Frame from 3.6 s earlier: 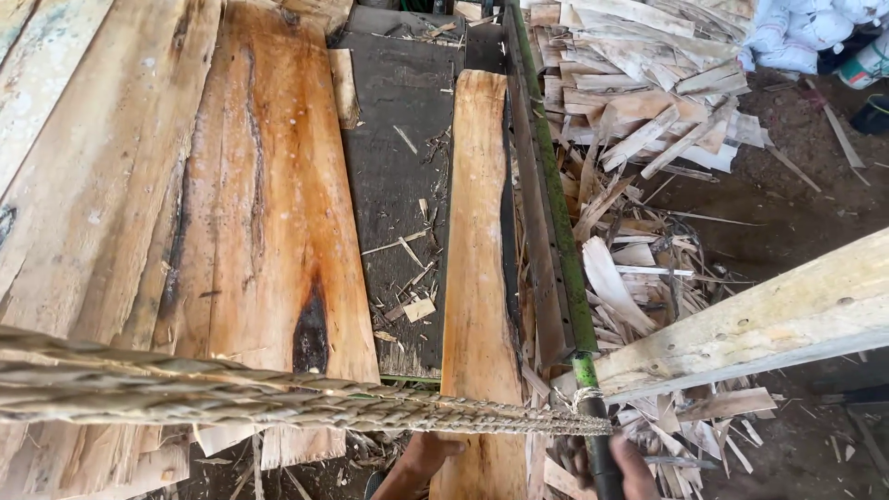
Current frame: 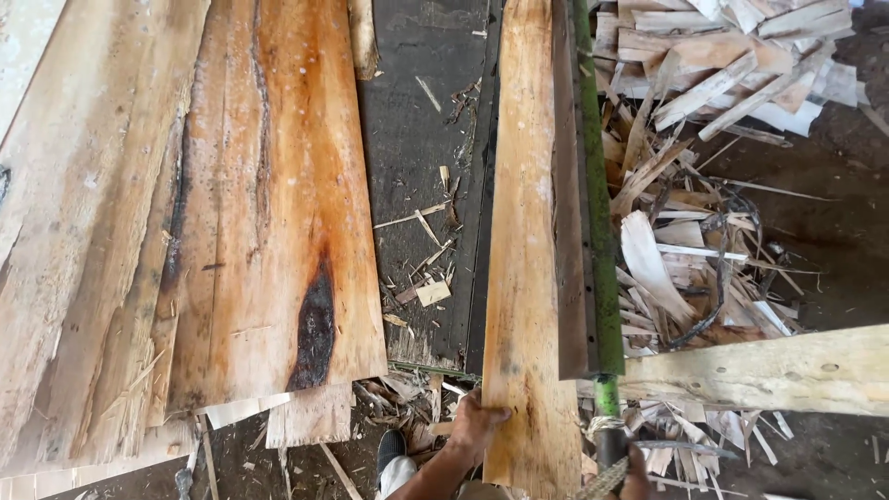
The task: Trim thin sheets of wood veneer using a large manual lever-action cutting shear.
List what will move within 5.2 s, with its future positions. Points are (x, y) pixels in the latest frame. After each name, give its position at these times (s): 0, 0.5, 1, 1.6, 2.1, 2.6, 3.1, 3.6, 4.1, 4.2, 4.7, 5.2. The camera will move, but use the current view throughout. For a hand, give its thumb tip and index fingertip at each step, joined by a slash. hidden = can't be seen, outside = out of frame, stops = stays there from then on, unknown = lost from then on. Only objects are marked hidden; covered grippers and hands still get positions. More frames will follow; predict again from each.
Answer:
narrow wood veneer strip: (525, 229) (528, 191) (526, 181) (529, 174) (531, 189) (524, 192) (520, 181) (525, 184) (516, 185) (519, 179) (522, 178) (526, 174)
left hand: (488, 430)/(506, 414) (509, 362)/(507, 340) (509, 334)/(506, 316) (547, 343)/(564, 330) (505, 389)/(487, 387) (490, 378)/(489, 386) (490, 374)/(481, 392) (504, 345)/(482, 324) (533, 340)/(517, 297) (534, 340)/(518, 296) (534, 327)/(519, 287) (532, 341)/(491, 289)

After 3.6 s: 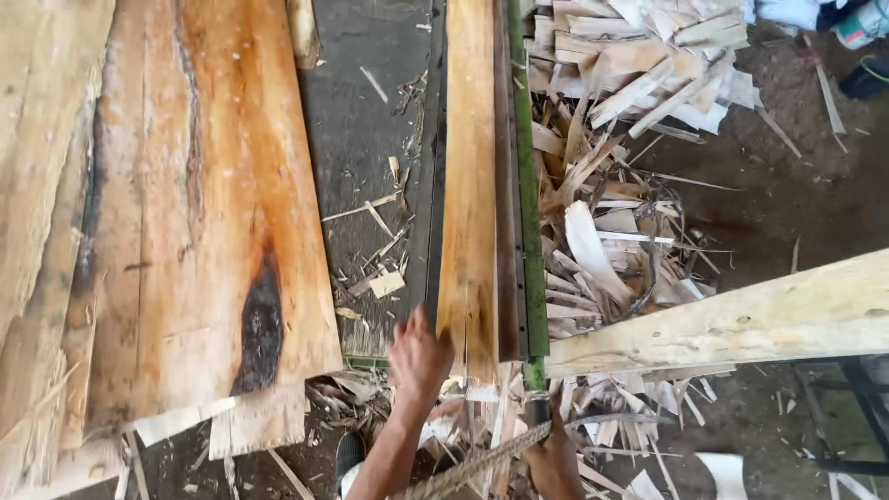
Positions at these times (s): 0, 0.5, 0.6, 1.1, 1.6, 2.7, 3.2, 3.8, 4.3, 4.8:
narrow wood veneer strip: (469, 174) (461, 176) (464, 169) (467, 169) (471, 165) (472, 172) (437, 220) (414, 269) (430, 270) (432, 278)
green shear lever blade with handle: (525, 208) (519, 207) (521, 201) (517, 207) (542, 199) (542, 211) (542, 211) (542, 211) (547, 211) (530, 236)
left hand: (457, 333)/(434, 314) (484, 326)/(467, 286) (485, 327)/(469, 285) (485, 314)/(469, 277) (484, 328)/(442, 279) (448, 300)/(441, 288) (404, 343)/(398, 333) (334, 425)/(327, 414) (353, 443)/(343, 442) (359, 453)/(352, 447)
right hand: (529, 436)/(545, 400) (530, 441)/(549, 421) (529, 440)/(552, 419) (515, 442)/(530, 422) (547, 435)/(557, 415) (499, 375)/(493, 366) (416, 442)/(411, 433) (411, 446)/(401, 441) (593, 421)/(581, 393) (518, 469)/(541, 439)

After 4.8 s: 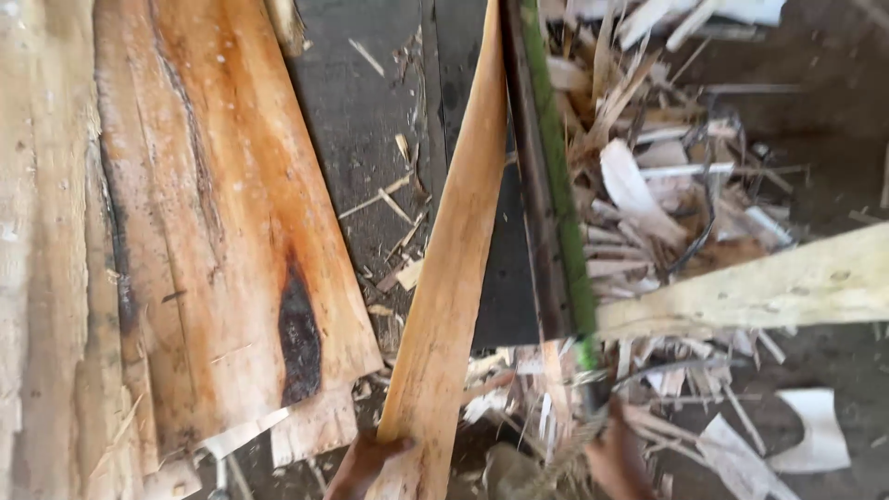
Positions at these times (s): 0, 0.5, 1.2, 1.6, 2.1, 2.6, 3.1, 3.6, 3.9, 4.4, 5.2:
narrow wood veneer strip: (456, 250) (426, 217) (451, 210) (472, 200) (463, 212) (431, 204) (430, 225) (438, 236) (459, 230) (471, 220) (478, 189)
green shear lever blade with handle: (556, 187) (563, 157) (561, 157) (560, 166) (568, 167) (571, 170) (567, 166) (565, 167) (565, 160) (561, 164) (570, 151)
left hand: (409, 437)/(404, 429) (399, 422)/(395, 408) (473, 360)/(462, 311) (493, 401)/(494, 378) (485, 374)/(488, 359) (448, 385)/(430, 349) (451, 406)/(456, 400) (455, 429)/(436, 386) (463, 431)/(454, 399) (479, 427)/(460, 393) (490, 360)/(460, 310)
right hand: (574, 436)/(595, 403) (601, 410)/(616, 380) (603, 408)/(607, 387) (605, 418)/(606, 399) (603, 422)/(609, 404) (603, 423)/(609, 382) (601, 421)/(605, 393) (601, 415)/(608, 389) (602, 412)/(610, 384) (603, 418)/(609, 386) (622, 419)/(632, 375)

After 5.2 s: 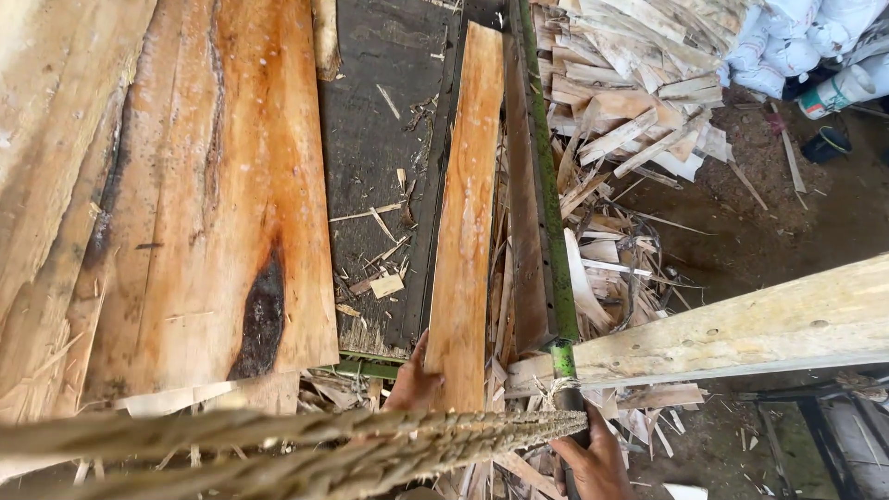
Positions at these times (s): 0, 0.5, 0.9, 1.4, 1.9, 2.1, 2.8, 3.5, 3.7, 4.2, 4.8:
narrow wood veneer strip: (464, 229) (467, 221) (469, 209) (475, 171) (472, 174) (473, 178) (475, 190) (464, 201) (451, 246) (445, 251) (442, 243)
green shear lever blade with handle: (545, 215) (543, 219) (537, 214) (534, 217) (523, 222) (530, 225) (506, 243) (540, 230) stops
left hand: (439, 378)/(422, 329) (442, 387)/(423, 340) (445, 370)/(426, 325) (456, 303)/(440, 264) (457, 290)/(440, 252) (457, 290)/(438, 253) (455, 289)/(440, 253) (431, 332)/(423, 310) (411, 389)/(419, 387) (413, 398)/(411, 400) (435, 361)/(427, 328)
right hand: (550, 430)/(561, 401) (547, 439)/(560, 407) (536, 437)/(551, 414) (527, 444)/(549, 415) (515, 445)/(548, 415) (527, 447)/(559, 418) (485, 449)/(501, 431) (538, 445)/(534, 433) (490, 438)/(479, 421) (461, 413)/(453, 414) (437, 415)/(429, 415)

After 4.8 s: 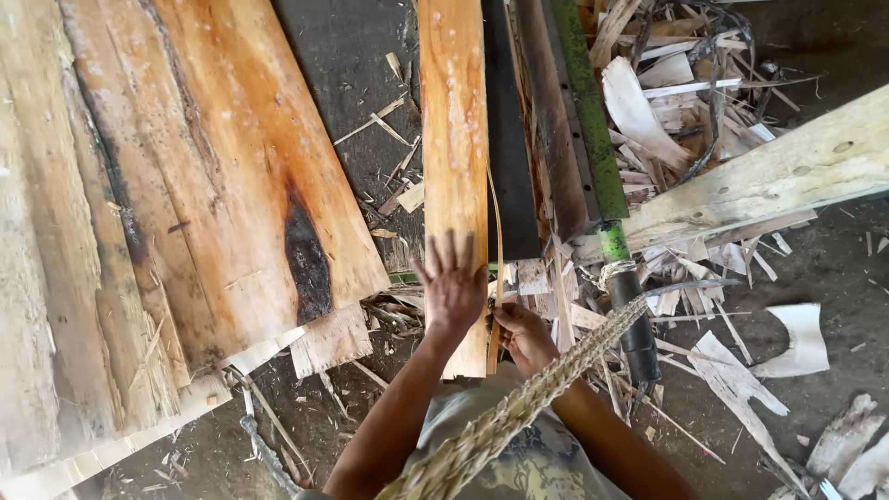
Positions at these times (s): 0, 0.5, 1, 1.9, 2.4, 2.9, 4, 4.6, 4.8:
narrow wood veneer strip: (454, 132) (450, 130) (452, 124) (456, 123) (469, 108) (478, 144) (469, 143) (466, 167) (464, 152)
green shear lever blade with handle: (578, 97) (578, 97) (578, 97) (578, 97) (578, 97) (579, 79) (590, 83) (583, 107) (591, 83)
thin veneer sliver: (499, 250) (502, 244) (545, 208) (539, 127) (545, 209) stops
left hand: (483, 265)/(465, 233) (482, 254)/(470, 225) (489, 259)/(449, 221) (486, 261)/(446, 237) (475, 264)/(429, 242) (483, 265)/(480, 272) (487, 283)/(485, 283) (491, 305)/(488, 300) (503, 298)/(499, 301)
right hand: (500, 314)/(493, 315) (524, 315)/(512, 316) (588, 276)/(577, 278) (617, 101)/(610, 98) (605, 218)/(611, 206) (662, 295)/(644, 278) (609, 327)/(621, 288) (601, 339)/(610, 301) (621, 331)/(623, 299)

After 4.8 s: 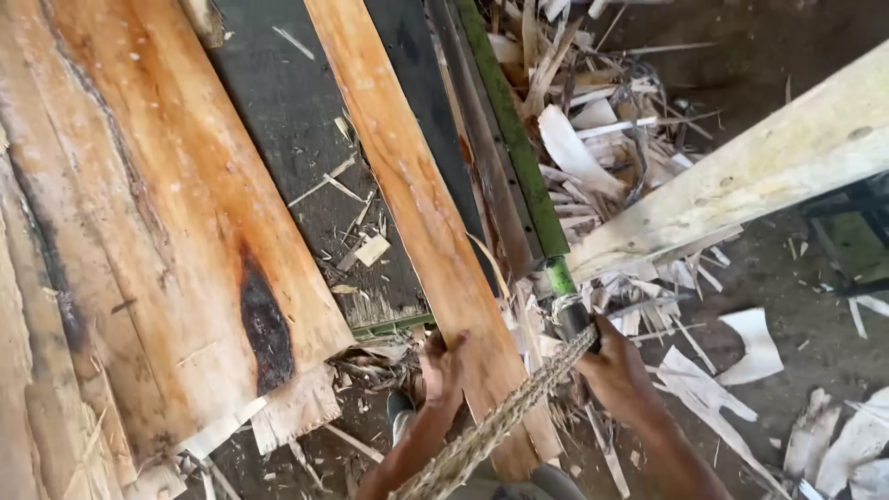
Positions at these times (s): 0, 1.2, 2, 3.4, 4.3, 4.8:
narrow wood veneer strip: (414, 194) (395, 128) (370, 197) (213, 244) outside outside
green shear lever blade with handle: (508, 132) (505, 112) (507, 121) (281, 168) stops
left hand: (464, 331)/(461, 334) (435, 228)/(428, 221) (389, 309)/(382, 295) (139, 333)/(132, 309) outside outside

